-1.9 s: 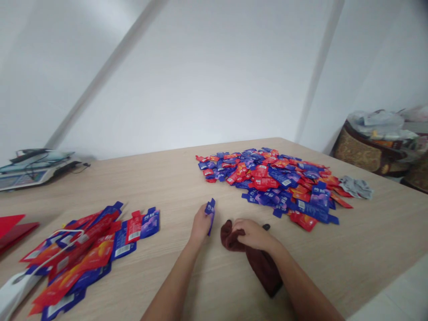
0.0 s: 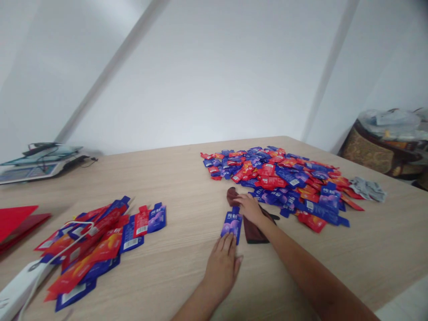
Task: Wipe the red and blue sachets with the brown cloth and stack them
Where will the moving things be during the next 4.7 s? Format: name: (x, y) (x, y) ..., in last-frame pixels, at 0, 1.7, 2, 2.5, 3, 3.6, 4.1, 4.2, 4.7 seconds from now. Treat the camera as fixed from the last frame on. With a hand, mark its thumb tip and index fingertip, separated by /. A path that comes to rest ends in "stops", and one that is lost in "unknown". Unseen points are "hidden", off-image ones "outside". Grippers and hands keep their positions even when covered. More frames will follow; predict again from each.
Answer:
brown cloth: (251, 225) (258, 252) (257, 252) (260, 239) (258, 233) (260, 232) (256, 232) (254, 237) (253, 239)
blue sachet: (231, 226) (227, 220) (189, 215) (145, 224) (159, 221) stops
blue sachet: hidden hidden hidden hidden (222, 173) (228, 204) (230, 226) (231, 229) (231, 230)
left hand: (242, 258)/(237, 238) (233, 219)/(235, 213) (193, 222)/(199, 212) (161, 225)/(164, 214) (226, 186)/(228, 182) (229, 228)/(232, 220) (227, 256)/(233, 247) stops
right hand: (241, 205)/(233, 202) (239, 242)/(230, 252) (242, 246)/(230, 251) (250, 223)/(238, 214) (251, 214)/(241, 204) (252, 212)/(244, 202) (246, 214)/(234, 207) (243, 218)/(229, 212) (239, 220)/(226, 218)

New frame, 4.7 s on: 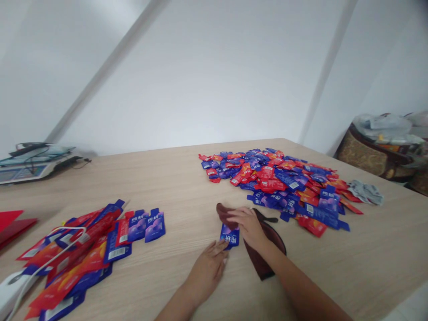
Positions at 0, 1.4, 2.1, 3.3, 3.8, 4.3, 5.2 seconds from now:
brown cloth: (253, 244) (254, 248) (250, 242) (250, 248) (247, 239) (243, 248) (252, 249)
blue sachet: (230, 235) (228, 230) (230, 211) hidden (234, 210) (228, 217) (226, 218)
left hand: (225, 260)/(233, 252) (225, 254)/(231, 247) (220, 233)/(222, 220) unknown
right hand: (238, 224)/(225, 223) (240, 227)/(226, 222) (236, 220)/(224, 213) (240, 223)/(229, 211) (239, 220)/(227, 207) (231, 225)/(217, 218) (235, 231)/(221, 231)

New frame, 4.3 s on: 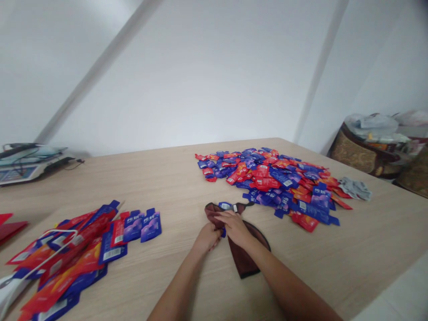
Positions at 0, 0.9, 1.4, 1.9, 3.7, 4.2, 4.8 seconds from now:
brown cloth: (239, 246) (247, 247) (252, 245) (252, 240) (255, 233) (255, 227) (252, 235)
blue sachet: (224, 217) (222, 218) (204, 220) (153, 223) (151, 230) stops
red sachet: hidden hidden hidden hidden (230, 190) (231, 189) (218, 222)
left hand: (222, 233)/(221, 239) (219, 234)/(222, 235) (202, 221)/(197, 223) (162, 229)/(161, 220) (226, 206)/(224, 204) (227, 197)/(228, 197) (222, 230)/(223, 247)
right hand: (227, 225)/(214, 218) (231, 230)/(217, 231) (239, 223)/(229, 224) (240, 220)/(231, 218) (255, 212)/(249, 205) (255, 210)/(248, 202) (246, 214)/(239, 208)

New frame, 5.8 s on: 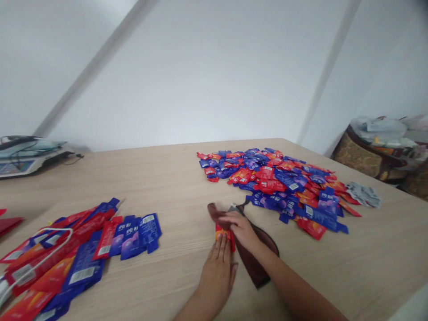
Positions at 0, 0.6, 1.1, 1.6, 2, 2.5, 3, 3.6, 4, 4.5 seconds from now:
brown cloth: (246, 248) (251, 260) (256, 254) (261, 248) (255, 263) (253, 258) (250, 246) (260, 255) (263, 257) (263, 247)
red sachet: (224, 235) (227, 235) (225, 232) (229, 233) (231, 230) (229, 229) (227, 232) (229, 230) (227, 241) (163, 231)
left hand: (233, 264)/(231, 241) (222, 251)/(228, 241) (234, 256)/(230, 232) (211, 234)/(211, 224) (240, 266)/(242, 254) (239, 266)/(240, 248) (243, 262)/(237, 242) (225, 227)/(226, 220) (233, 224)/(230, 214) (174, 231)/(181, 218)
right hand: (233, 225)/(219, 219) (235, 238)/(219, 235) unknown

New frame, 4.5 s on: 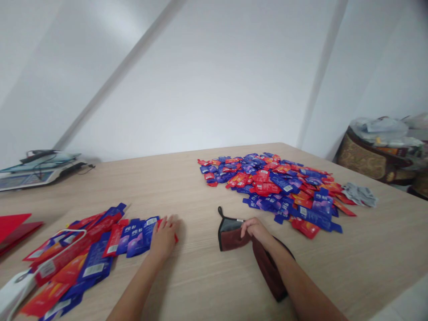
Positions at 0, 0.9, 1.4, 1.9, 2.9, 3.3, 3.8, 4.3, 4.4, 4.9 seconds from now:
brown cloth: (257, 247) (259, 235) (259, 235) (259, 234) (239, 237) (232, 237) (244, 254) (261, 231) (260, 232) (238, 245)
red sachet: (165, 232) (148, 236) stops
red sachet: (237, 180) (237, 180) (237, 179) (223, 220) (220, 228) (216, 229) (223, 241) (223, 222) (223, 220) (216, 236)
left hand: (175, 232)/(182, 221) (183, 218)/(186, 207) (230, 192)/(232, 187) (223, 246)/(226, 237) (232, 266)/(232, 245) (230, 265)/(231, 247) (232, 263)/(231, 241) (225, 241)/(225, 223) (221, 238)/(223, 221) (220, 240)/(220, 231)
right hand: (247, 234)/(240, 239) (253, 219)/(245, 216) unknown

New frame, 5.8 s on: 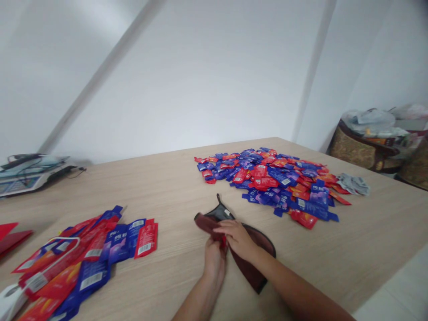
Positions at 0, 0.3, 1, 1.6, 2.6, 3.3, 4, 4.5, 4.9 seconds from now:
brown cloth: (241, 246) (242, 233) (246, 238) (243, 247) (234, 266) (241, 254) (249, 241) (247, 237) (238, 250)
red sachet: (223, 239) (220, 226) (218, 230) (215, 228) (218, 234) (212, 227) (216, 218) (216, 222) (215, 229)
left hand: (224, 239)/(222, 230) (222, 236)/(221, 228) (213, 236)/(211, 241) (208, 233)/(210, 234) (210, 234)/(209, 236) (207, 230)/(207, 234) (203, 226)/(206, 227) (205, 228)/(209, 221) (212, 232)/(210, 223)
right hand: (228, 232)/(214, 227) (231, 221)/(220, 212) (235, 226)/(223, 216) (232, 228)/(223, 218) (218, 240)/(208, 226) (227, 232)/(217, 218) (241, 217)/(235, 204) (241, 212)/(236, 197) (224, 230)/(214, 223)

